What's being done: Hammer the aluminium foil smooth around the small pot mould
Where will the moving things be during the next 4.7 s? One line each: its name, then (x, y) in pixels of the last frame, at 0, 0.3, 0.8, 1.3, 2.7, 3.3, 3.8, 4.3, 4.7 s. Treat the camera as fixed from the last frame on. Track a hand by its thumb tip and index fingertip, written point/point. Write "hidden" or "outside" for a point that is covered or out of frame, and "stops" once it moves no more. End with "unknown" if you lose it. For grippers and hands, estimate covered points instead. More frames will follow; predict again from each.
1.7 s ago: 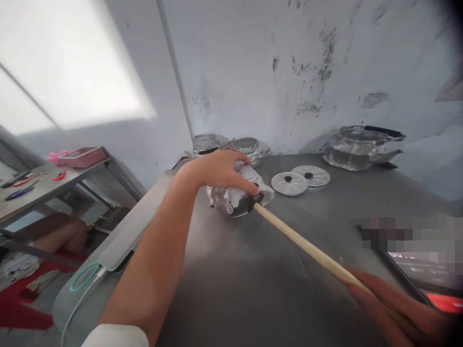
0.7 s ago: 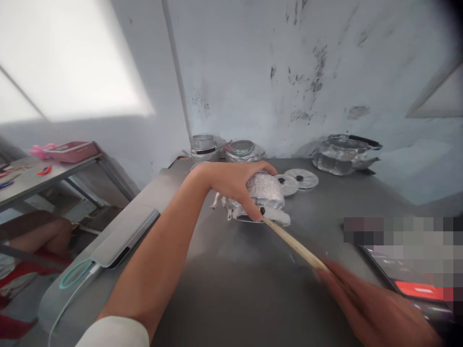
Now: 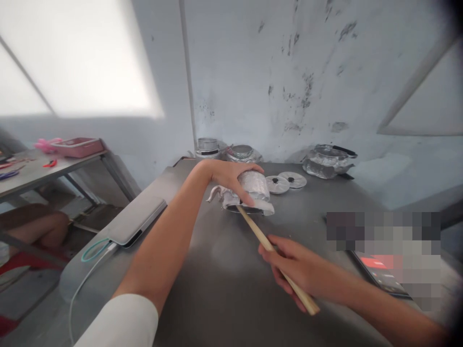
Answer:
foil-wrapped small pot: (244, 190) (245, 189) (253, 190) (253, 192) (261, 190) (263, 190) (262, 190) (263, 192) (260, 193)
wooden-handled hammer: (271, 250) (269, 249) (282, 243) (296, 243) hidden hidden hidden (301, 243) (295, 255)
left hand: (248, 202)/(266, 173) (270, 188)/(262, 172) (279, 181)/(266, 175) (276, 184)/(270, 173) (275, 197)/(281, 170) (281, 201)/(285, 171) (281, 202)/(286, 171) (284, 206)/(288, 173) (282, 210)/(284, 174)
right hand: (263, 252)/(266, 263) (262, 250)/(268, 270) (274, 243)/(284, 272) (285, 235)/(294, 264) unknown

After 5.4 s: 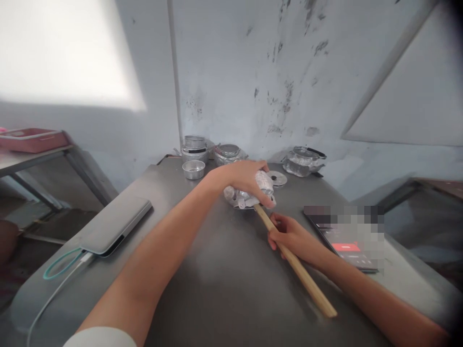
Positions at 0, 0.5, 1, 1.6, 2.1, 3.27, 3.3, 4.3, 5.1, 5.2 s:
right hand: (269, 236)/(268, 232) (264, 216)/(259, 228) (265, 215)/(261, 231) (263, 216)/(261, 232) (262, 216)/(260, 233) (259, 215)/(257, 232) (259, 215)/(257, 232) (263, 215)/(262, 232) stops

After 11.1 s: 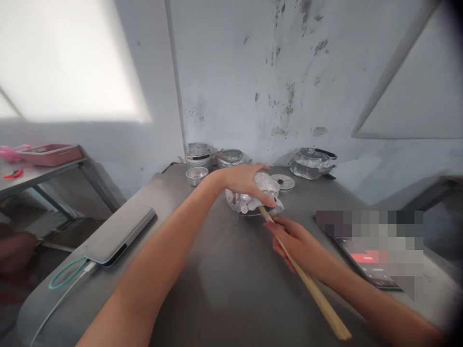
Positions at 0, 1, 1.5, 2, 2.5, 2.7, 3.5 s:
foil-wrapped small pot: (253, 194) (255, 193) (255, 193) (255, 194) (248, 192) (243, 189) (236, 194)
wooden-handled hammer: (291, 259) (289, 254) (288, 254) (290, 257) (283, 260) (281, 254) (281, 250)
left hand: (272, 203)/(271, 170) (282, 200)/(268, 170) (279, 200)/(269, 170) (269, 204)/(275, 172) (244, 200)/(262, 171) (234, 197)/(250, 168) (233, 216)/(249, 168)
right hand: (266, 222)/(268, 236) (268, 222)/(267, 234) (270, 221)/(263, 230) (269, 220)/(263, 233) (263, 231)/(261, 244) (264, 230)/(265, 246) (265, 232)/(267, 244)

